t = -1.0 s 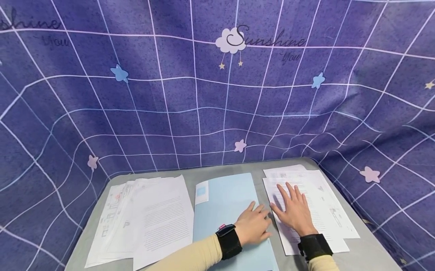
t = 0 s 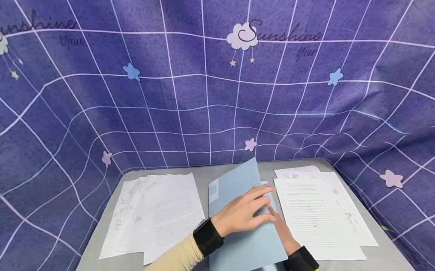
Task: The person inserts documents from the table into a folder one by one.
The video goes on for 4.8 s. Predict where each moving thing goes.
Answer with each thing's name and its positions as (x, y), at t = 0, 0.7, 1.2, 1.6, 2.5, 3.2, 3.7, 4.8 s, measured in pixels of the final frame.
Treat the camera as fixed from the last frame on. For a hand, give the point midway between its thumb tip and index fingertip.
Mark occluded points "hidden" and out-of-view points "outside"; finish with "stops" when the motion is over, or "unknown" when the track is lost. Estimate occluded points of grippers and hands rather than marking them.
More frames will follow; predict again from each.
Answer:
light blue folder with metal clip: (241, 220) (229, 226) (215, 227) stops
left hand: (264, 215) (204, 205) (153, 215) (154, 221) (160, 234) (192, 225) (211, 227) (215, 225)

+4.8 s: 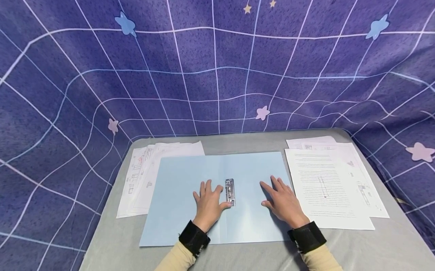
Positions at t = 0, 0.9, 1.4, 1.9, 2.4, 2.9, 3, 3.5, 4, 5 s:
left hand: (223, 197) (225, 196) (224, 197) (222, 190) (220, 176) (222, 170) (222, 170) (222, 171) (221, 169) (219, 201)

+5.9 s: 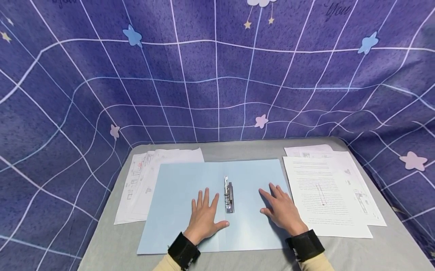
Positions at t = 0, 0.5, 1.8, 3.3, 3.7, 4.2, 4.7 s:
printed text sheet with red marks: (324, 196) (324, 196) (324, 196) (324, 196) (320, 197) (323, 191) (334, 177)
right hand: (257, 200) (257, 202) (294, 184) (331, 192) (340, 190) (352, 183) (366, 168)

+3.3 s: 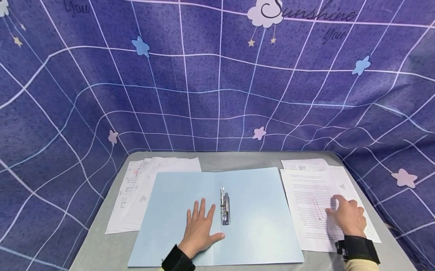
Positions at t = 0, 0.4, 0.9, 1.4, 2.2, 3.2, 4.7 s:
printed text sheet with red marks: (317, 209) (316, 208) (320, 202) (330, 189) (299, 187) (265, 203) (257, 209)
right hand: (327, 204) (336, 201) (347, 195) (360, 181) (326, 179) (287, 191) (277, 198)

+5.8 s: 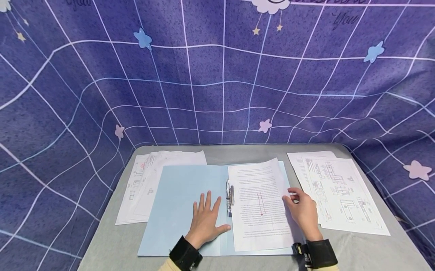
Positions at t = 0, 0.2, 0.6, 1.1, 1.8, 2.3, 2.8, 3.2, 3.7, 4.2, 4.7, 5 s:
right hand: (282, 194) (282, 195) (281, 198) (276, 199) (259, 214) (259, 215) (259, 215) (259, 215) (265, 205) (304, 186) (338, 188) (350, 194)

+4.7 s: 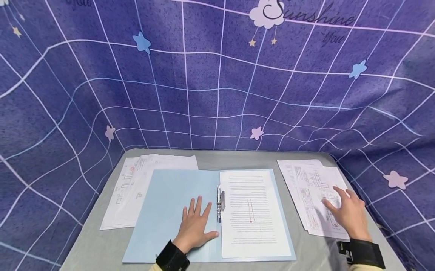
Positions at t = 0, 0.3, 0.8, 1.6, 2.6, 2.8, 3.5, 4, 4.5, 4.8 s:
technical drawing sheet: (326, 200) (326, 200) (326, 201) (325, 201) (325, 203) (325, 203) (328, 195) (328, 184) (320, 184) (311, 188)
right hand: (325, 194) (336, 201) (340, 210) (337, 210) (349, 211) (349, 211) (361, 200) (364, 192) (356, 192) (346, 194)

